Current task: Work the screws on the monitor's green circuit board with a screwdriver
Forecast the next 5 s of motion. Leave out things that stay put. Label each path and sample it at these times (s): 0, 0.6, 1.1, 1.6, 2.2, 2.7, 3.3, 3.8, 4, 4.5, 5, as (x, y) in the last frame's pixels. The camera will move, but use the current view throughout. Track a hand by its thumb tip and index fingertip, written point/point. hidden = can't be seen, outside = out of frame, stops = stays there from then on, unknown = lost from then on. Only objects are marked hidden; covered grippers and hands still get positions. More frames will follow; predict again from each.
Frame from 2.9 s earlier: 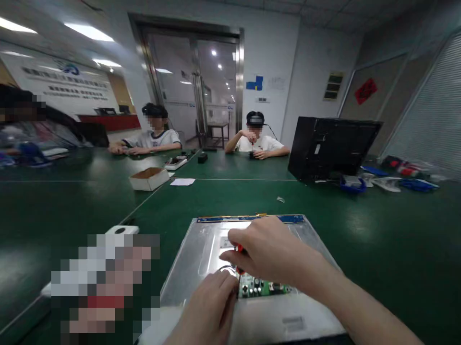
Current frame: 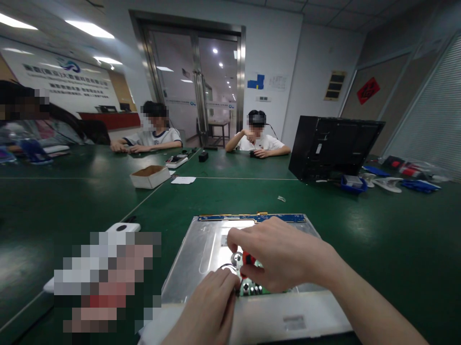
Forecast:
orange and black screwdriver: (247, 260) (246, 255) (247, 252) (247, 261) (244, 256) (246, 263) (244, 264) (247, 259) (246, 261) (245, 255) (248, 250)
right hand: (246, 269)/(232, 256) (234, 263)/(235, 257) (237, 261)/(236, 254) (233, 272)/(242, 263) (227, 269)/(238, 255) (245, 275)/(233, 264) (244, 271)/(231, 261) (239, 261)/(240, 259) (244, 267)/(235, 260) (242, 259)/(237, 256) (235, 257)/(245, 254)

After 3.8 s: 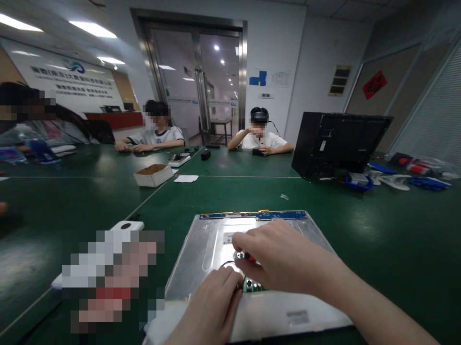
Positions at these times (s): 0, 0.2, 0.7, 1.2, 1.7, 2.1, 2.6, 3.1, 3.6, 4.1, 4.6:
orange and black screwdriver: (250, 259) (249, 261) (248, 255) (251, 249) (251, 252) (250, 253) (248, 258) (250, 255) (249, 256) (251, 258) (250, 260)
right hand: (242, 261)/(243, 259) (247, 266)/(237, 259) (245, 258)/(240, 255) (238, 256)/(247, 253) (236, 265)/(247, 254) (242, 267)/(240, 254) (251, 269)/(240, 256) (251, 264)/(243, 255) (246, 271)/(238, 254) (244, 273)/(243, 256) (240, 277)/(246, 265)

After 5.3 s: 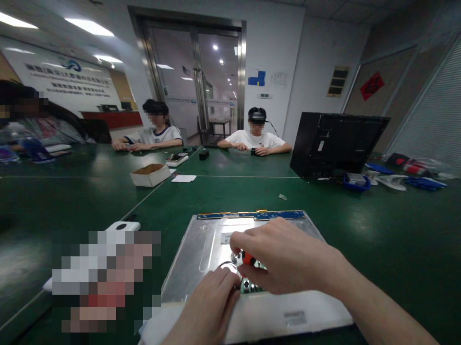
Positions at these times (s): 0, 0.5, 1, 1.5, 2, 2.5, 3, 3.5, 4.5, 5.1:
right hand: (246, 269)/(240, 261) (248, 270)/(240, 261) (240, 279)/(239, 265) (236, 271)/(235, 259) (243, 269)/(235, 259) (240, 275)/(235, 259) (237, 271)/(237, 258) (246, 269)/(235, 258) stops

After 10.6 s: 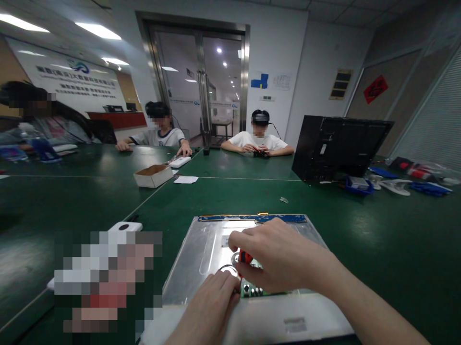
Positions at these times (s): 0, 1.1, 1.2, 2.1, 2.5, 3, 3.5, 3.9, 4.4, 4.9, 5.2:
orange and black screwdriver: (245, 259) (249, 255) (250, 253) (283, 211) (290, 217) (289, 220) (289, 220) (291, 218) (291, 219) (293, 218) (300, 216)
left hand: (233, 293)/(241, 296) (231, 292)/(241, 294) (232, 293)/(241, 295) (224, 254)/(232, 252) (234, 244)/(235, 249) (234, 242)/(230, 247) (230, 239)/(232, 246) (269, 244)/(273, 247) (277, 258)/(280, 256) stops
right hand: (242, 265)/(235, 256) (238, 266)/(240, 255) (239, 265)/(241, 254) (287, 212)/(283, 212) (294, 218)/(289, 217) (292, 222)/(286, 220) (293, 222)/(287, 220) (295, 221)/(289, 219) (294, 222)/(289, 220) (295, 219)/(297, 218) (300, 213)/(305, 212)

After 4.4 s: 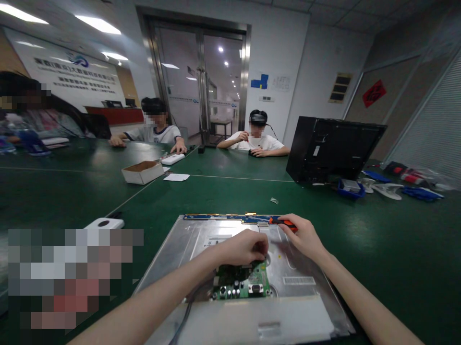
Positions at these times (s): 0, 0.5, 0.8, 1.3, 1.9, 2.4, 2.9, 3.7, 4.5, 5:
orange and black screwdriver: (278, 221) (279, 220) (285, 218) (288, 209) (281, 228) (278, 230) (274, 232) stops
right hand: (281, 225)/(276, 222) (281, 221)/(283, 220) (285, 216)/(291, 214) (291, 207)/(299, 199) (284, 227)/(288, 205) (280, 228)/(282, 206) (272, 234)/(277, 209) stops

